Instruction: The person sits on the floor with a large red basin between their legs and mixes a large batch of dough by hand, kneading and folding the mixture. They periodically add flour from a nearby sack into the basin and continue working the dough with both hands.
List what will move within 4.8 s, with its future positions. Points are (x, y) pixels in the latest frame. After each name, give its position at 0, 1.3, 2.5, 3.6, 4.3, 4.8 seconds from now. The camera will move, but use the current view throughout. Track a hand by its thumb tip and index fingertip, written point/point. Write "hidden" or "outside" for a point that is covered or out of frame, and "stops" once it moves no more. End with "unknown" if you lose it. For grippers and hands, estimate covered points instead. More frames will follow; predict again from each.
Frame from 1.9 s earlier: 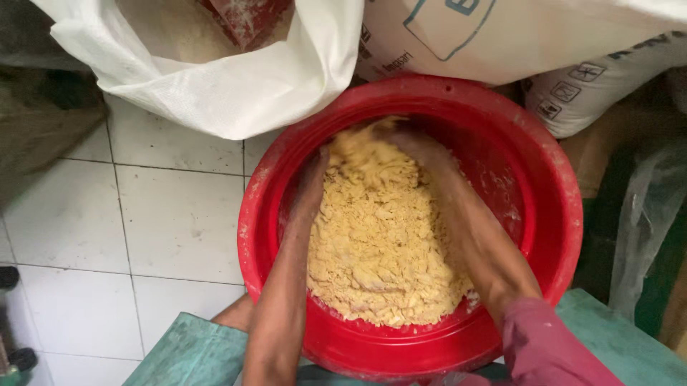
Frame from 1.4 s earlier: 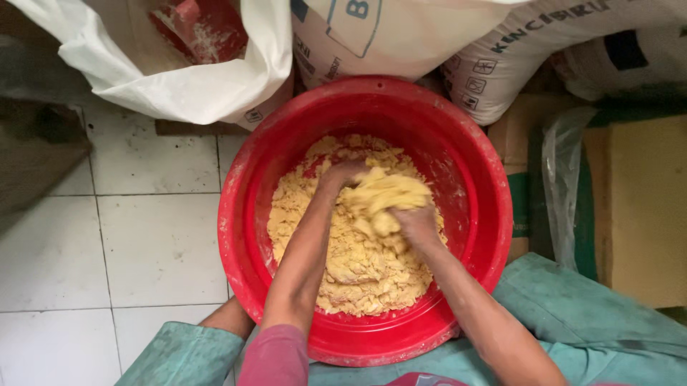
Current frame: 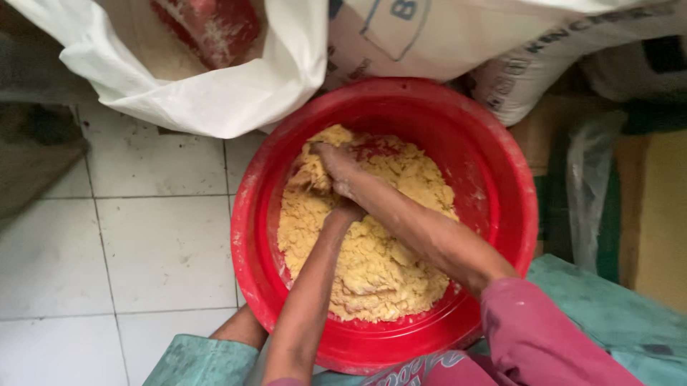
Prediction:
crumbly yellow dough: (367, 227) (371, 221) (380, 209) (379, 220) (381, 225) (384, 225)
left hand: (387, 185)/(382, 181) (347, 247)/(334, 238) (333, 169)/(319, 161) (333, 236)/(319, 228) (284, 193)/(296, 201) (361, 209)/(356, 206)
right hand: (317, 132)/(320, 129) (395, 149)/(402, 134) (429, 201)/(445, 173) (378, 260)/(387, 224) (294, 203)/(304, 172) (374, 179)/(381, 164)

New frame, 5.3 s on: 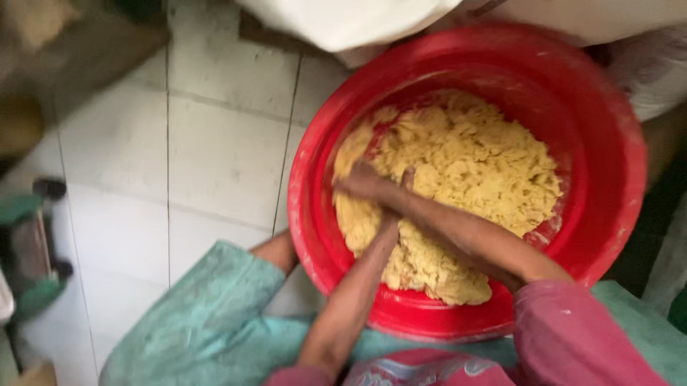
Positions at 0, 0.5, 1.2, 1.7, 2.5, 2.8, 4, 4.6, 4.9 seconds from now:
left hand: (400, 158)/(399, 162) (400, 158)/(395, 163) (399, 154)/(392, 162) (407, 152)/(396, 164) (401, 147)/(399, 157) (408, 143)/(408, 151) (407, 148)/(407, 149) (409, 145)/(411, 147) (409, 143)/(406, 140)
right hand: (328, 179)/(344, 179) (461, 67)/(439, 66) (315, 203)/(336, 200) (563, 101)/(529, 90) (307, 202)/(322, 191) (508, 56)/(474, 51) (561, 122)/(557, 107) (440, 66)/(411, 71) (515, 82)/(489, 75)

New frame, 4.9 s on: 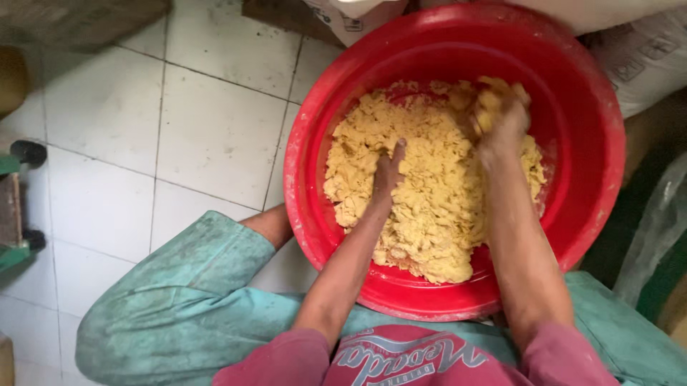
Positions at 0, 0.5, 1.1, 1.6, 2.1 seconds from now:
left hand: (402, 131)/(398, 131) (410, 142)/(398, 161) (408, 149)/(384, 141) (422, 263)/(452, 191) (422, 122)/(396, 97)
right hand: (505, 72)/(481, 64) (330, 225)/(338, 201) (402, 77)/(416, 60) (455, 258)/(459, 188) (439, 129)/(448, 114)

